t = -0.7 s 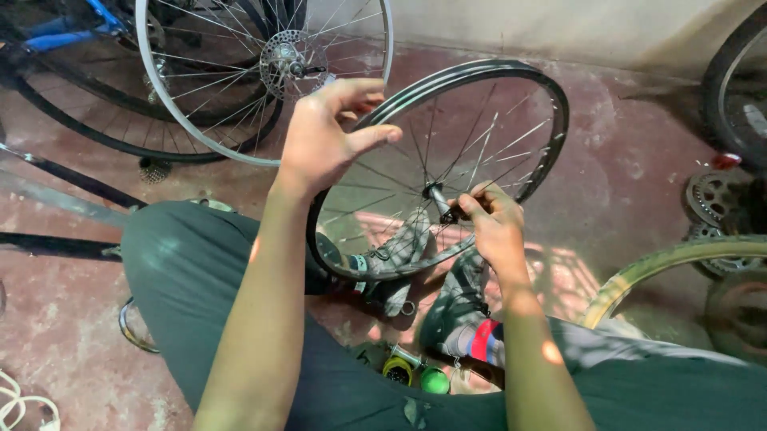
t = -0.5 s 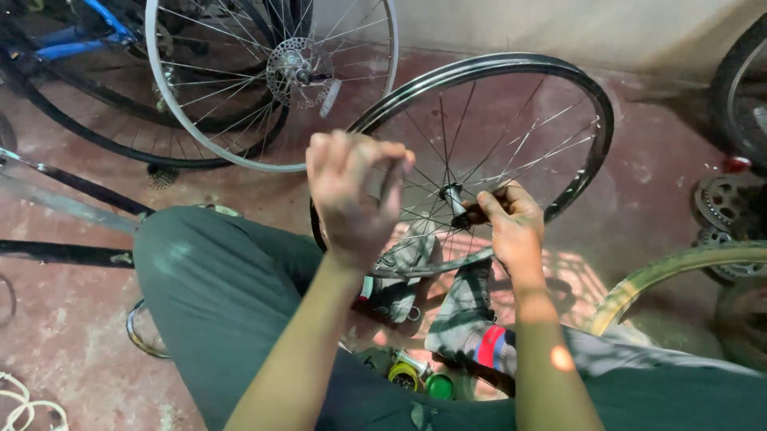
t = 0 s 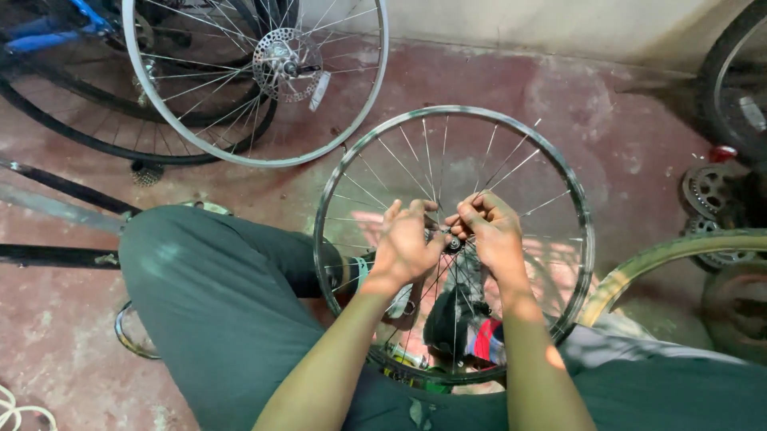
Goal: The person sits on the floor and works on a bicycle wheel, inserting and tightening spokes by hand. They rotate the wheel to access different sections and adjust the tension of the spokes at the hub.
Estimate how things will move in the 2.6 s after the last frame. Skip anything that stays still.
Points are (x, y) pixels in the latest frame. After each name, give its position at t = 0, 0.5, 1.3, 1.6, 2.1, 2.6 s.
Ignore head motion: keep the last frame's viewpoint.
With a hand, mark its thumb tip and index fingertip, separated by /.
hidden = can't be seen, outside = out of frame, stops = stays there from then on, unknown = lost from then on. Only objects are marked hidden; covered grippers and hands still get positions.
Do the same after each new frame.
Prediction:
black-rimmed spoked bicycle wheel: (453, 243) (463, 227) (458, 208) stops
left hand: (448, 240)/(432, 210) (450, 241)/(436, 219) (441, 219)/(438, 217) stops
right hand: (460, 202)/(463, 210) (456, 210)/(462, 215) (485, 232)/(485, 230) (476, 230)/(476, 231) (478, 217)/(480, 214) (477, 210)/(480, 209)

